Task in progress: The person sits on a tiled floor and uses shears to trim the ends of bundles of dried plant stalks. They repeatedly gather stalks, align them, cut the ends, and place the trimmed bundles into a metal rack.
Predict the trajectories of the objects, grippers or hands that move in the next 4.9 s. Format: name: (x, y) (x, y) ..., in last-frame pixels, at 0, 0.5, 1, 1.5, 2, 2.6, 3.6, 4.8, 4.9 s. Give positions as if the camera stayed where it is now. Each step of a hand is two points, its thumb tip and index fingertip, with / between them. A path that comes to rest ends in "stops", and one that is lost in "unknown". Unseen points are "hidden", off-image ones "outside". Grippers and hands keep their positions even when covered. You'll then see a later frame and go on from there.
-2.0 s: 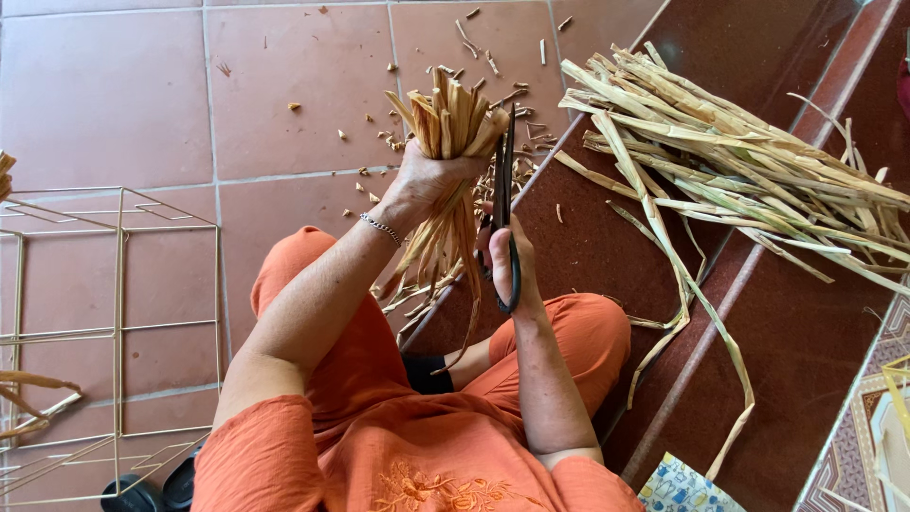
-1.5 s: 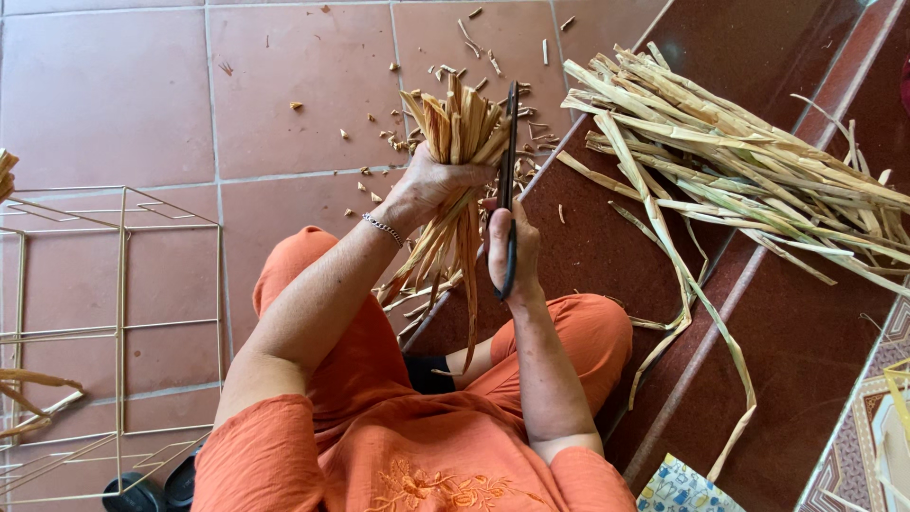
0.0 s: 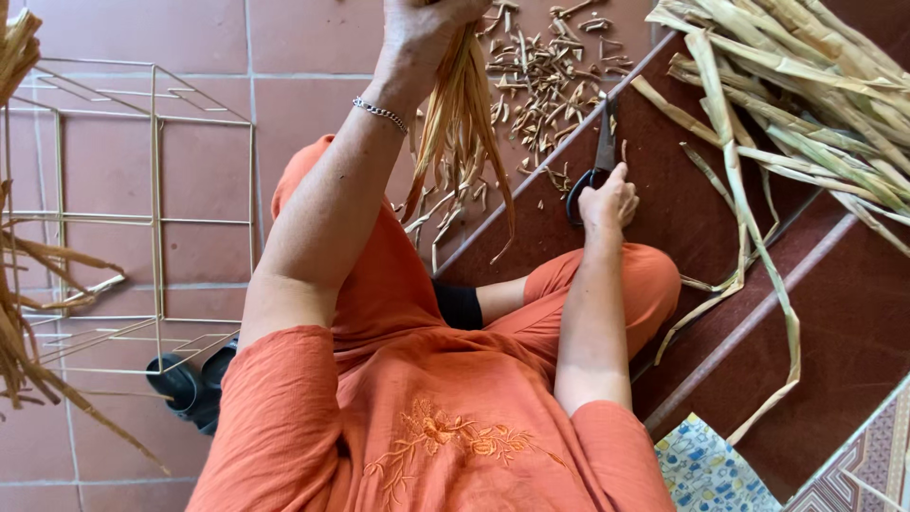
bundle of dried stalks: (458, 64) (491, 70) (535, 88) (546, 94) (549, 101) (526, 89) (537, 95) (302, 2) (182, 70)
left hand: outside (532, 31)/outside (553, 103)/(553, 65) (529, 33)/(554, 60) (526, 40)/(550, 49) (564, 112)/(557, 48) (556, 123)/(564, 114) (252, 54)/outside (119, 178)/outside
right hand: (588, 188)/(624, 165) (449, 162)/(529, 67) (492, 129)/(521, 111) (517, 130)/(554, 89) (540, 131)/(543, 111) (467, 148)/(508, 107) (607, 113)/(613, 54) outside outside

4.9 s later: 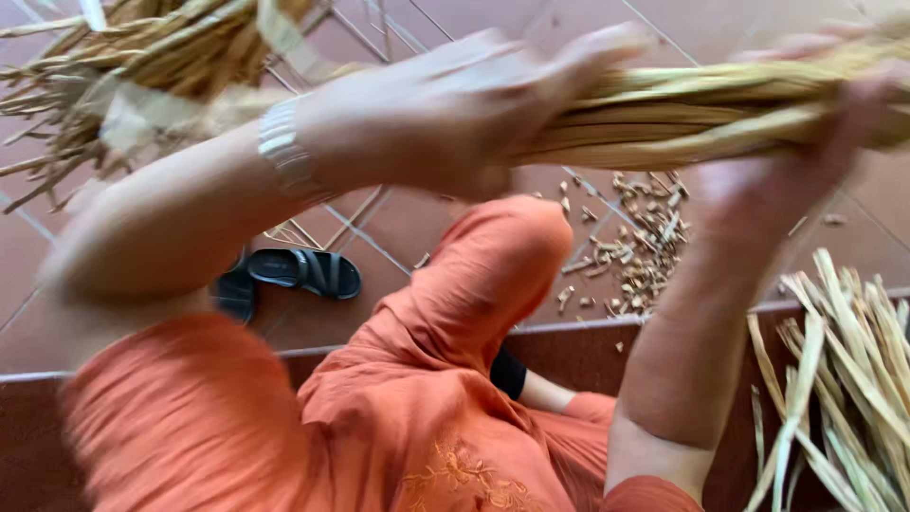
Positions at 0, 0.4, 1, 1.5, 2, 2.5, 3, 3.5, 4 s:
bundle of dried stalks: (597, 114) (361, 10) (364, 79) hidden hidden hidden hidden hidden (362, 61)
bundle of dried stalks: hidden hidden hidden hidden hidden (803, 463) outside (757, 395) (744, 302)
pile of pale dried stalks: (846, 384) (846, 384) (846, 384) (846, 384) (846, 384) (846, 384) outside (880, 430) (880, 430)
left hand: (515, 145)/(617, 26) (379, 47)/outside (387, 122)/(354, 20) (661, 208)/(689, 184) (670, 289)/(680, 277) (657, 285)/(666, 272) (653, 283)/(667, 273) (658, 313)/(662, 303) (759, 233)/(759, 156)
right hand: (846, 93)/(803, 42) (553, 37)/(530, 36) (648, 162)/(631, 158) (749, 337)/(762, 340) (722, 399)/(827, 398) (766, 405)/(782, 396) (852, 483)/(855, 490) (727, 395)/(727, 398) (724, 306)/(720, 291)

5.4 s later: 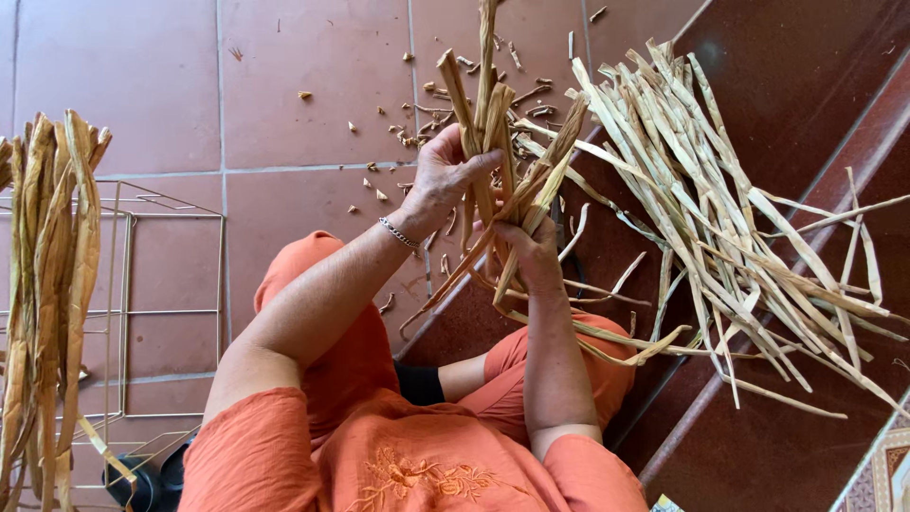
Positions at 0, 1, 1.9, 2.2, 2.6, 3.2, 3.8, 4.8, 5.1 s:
bundle of dried stalks: (500, 185) (514, 194) (491, 193) (479, 184) (489, 199) (495, 204) (489, 170) (394, 118) (448, 133)
left hand: (496, 155)/(492, 140) (504, 188)/(514, 188) (511, 191)/(510, 169) (499, 179)/(501, 155) (506, 207)/(517, 183) (523, 213)/(535, 189) (506, 185)/(512, 172) (432, 128)/(419, 113) (477, 126)/(481, 121)
right hand: (496, 224)/(492, 201) (507, 197)/(505, 186) (473, 224)/(475, 220) (458, 236)/(474, 215) (560, 190)/(577, 160) (527, 175)/(541, 149) (632, 127)/(625, 111) (580, 175)/(585, 166) (590, 191)/(585, 188)

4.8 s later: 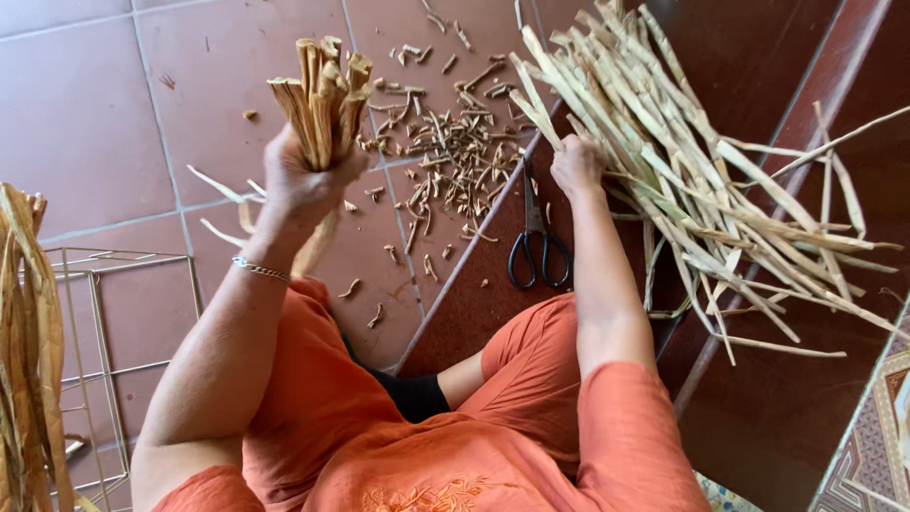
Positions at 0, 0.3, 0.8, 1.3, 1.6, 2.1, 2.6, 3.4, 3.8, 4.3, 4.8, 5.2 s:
black-handled shears: (535, 228) (535, 228) (535, 228) (535, 228) (535, 228) (553, 215) (529, 197) (462, 194) (479, 204) (455, 213) (468, 214) (450, 223)
bundle of dried stalks: (316, 149) (381, 154) (431, 165) (438, 176) (398, 153) (290, 123) (356, 161) (381, 183) (386, 186) (388, 189) (396, 192) (387, 193)
left hand: (363, 152)/(344, 137) (412, 142)/(418, 133) (446, 148)/(456, 141) (456, 168)/(465, 151) (410, 153)/(418, 149) (331, 113)/(337, 106) (384, 141)/(382, 133) (420, 185)/(415, 169) (419, 180)/(417, 165) (428, 190)/(426, 171) (426, 200)/(426, 178) (409, 169)/(419, 163)
right hand: (559, 150)/(563, 139) (564, 181)/(558, 178) (493, 218)/(484, 216) (478, 207)/(470, 201) (461, 261)/(463, 227) (552, 258)/(566, 238) (526, 209)/(522, 197) (468, 229)/(446, 193) (477, 244)/(455, 203) (461, 249)/(445, 201) (456, 247)/(449, 211) (456, 253)/(434, 220)

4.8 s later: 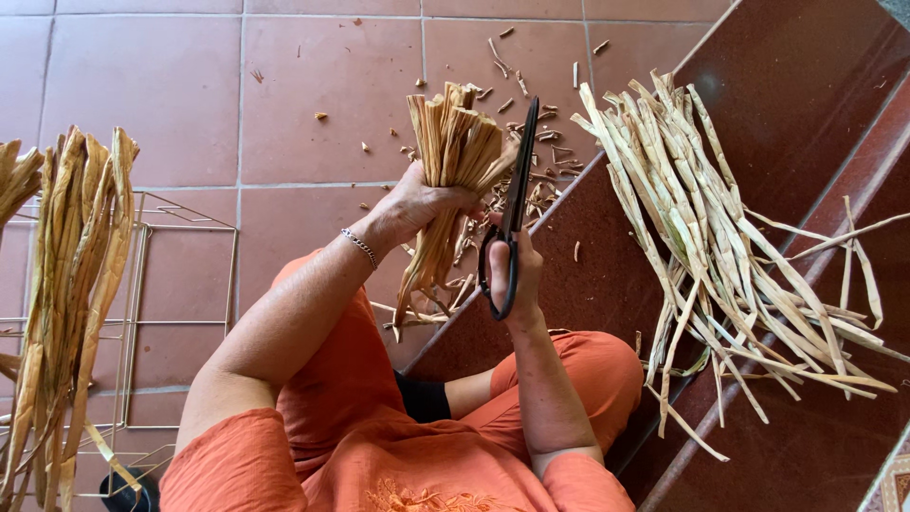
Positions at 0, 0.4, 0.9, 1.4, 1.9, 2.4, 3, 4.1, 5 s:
black-handled shears: (513, 216) (496, 221) (499, 221) (499, 221) (512, 223) (497, 224) (508, 217) (520, 207) (588, 178)
bundle of dried stalks: (448, 188) (442, 185) (438, 186) (441, 193) (435, 186) (436, 183) (440, 178) (463, 194) (464, 201)
left hand: (475, 199)/(476, 181) (469, 167)/(475, 165) (474, 179)/(474, 167) (468, 208)/(471, 189) (468, 162)/(473, 173) (480, 168)/(473, 176) (478, 167)/(476, 169) (496, 206)/(498, 182) (500, 197)/(495, 190)
right hand: (498, 243)/(491, 215) (497, 249)/(476, 221) (486, 254)/(487, 211) (490, 249)/(485, 221) (507, 261)/(488, 220) (490, 253)/(480, 219) (501, 243)/(491, 206) (510, 223)/(504, 213) (536, 184)/(561, 164)

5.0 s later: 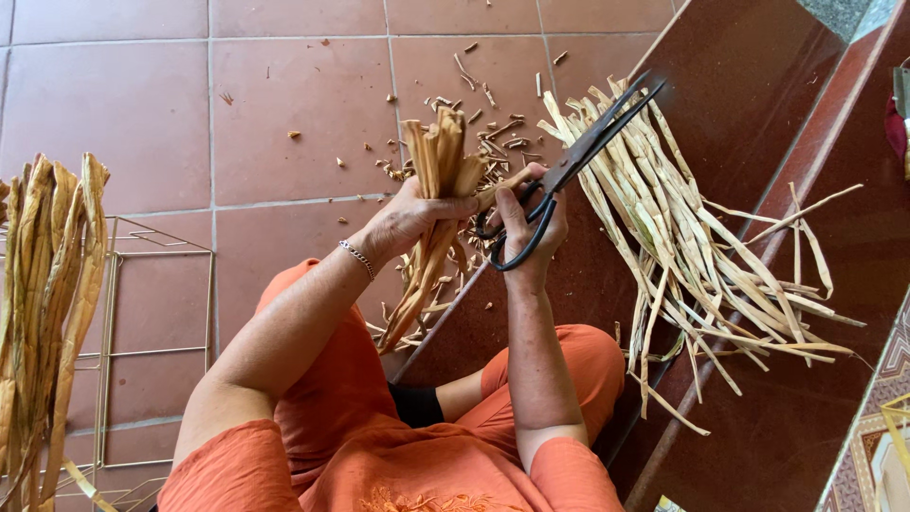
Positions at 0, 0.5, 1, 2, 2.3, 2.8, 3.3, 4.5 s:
black-handled shears: (555, 182) (492, 203) (491, 216) (527, 218) (539, 207) (535, 193) (494, 211) (552, 181)
bundle of dried stalks: (438, 210) (420, 196) (432, 197) (447, 216) (444, 210) (446, 205) (438, 198) (440, 209)
left hand: (472, 205)/(468, 198) (464, 188)/(450, 160) (464, 200)/(454, 190) (487, 214)/(489, 181) (484, 205)/(493, 192) (479, 215)/(487, 192) (471, 198)/(478, 178) (476, 217)/(482, 180)
right hand: (505, 191)/(528, 170) (486, 224)/(480, 201) (485, 229)/(474, 224) (484, 230)/(502, 204) (490, 222)/(513, 198) (496, 206)/(511, 189) (474, 241)/(496, 194) (500, 189)/(522, 169)

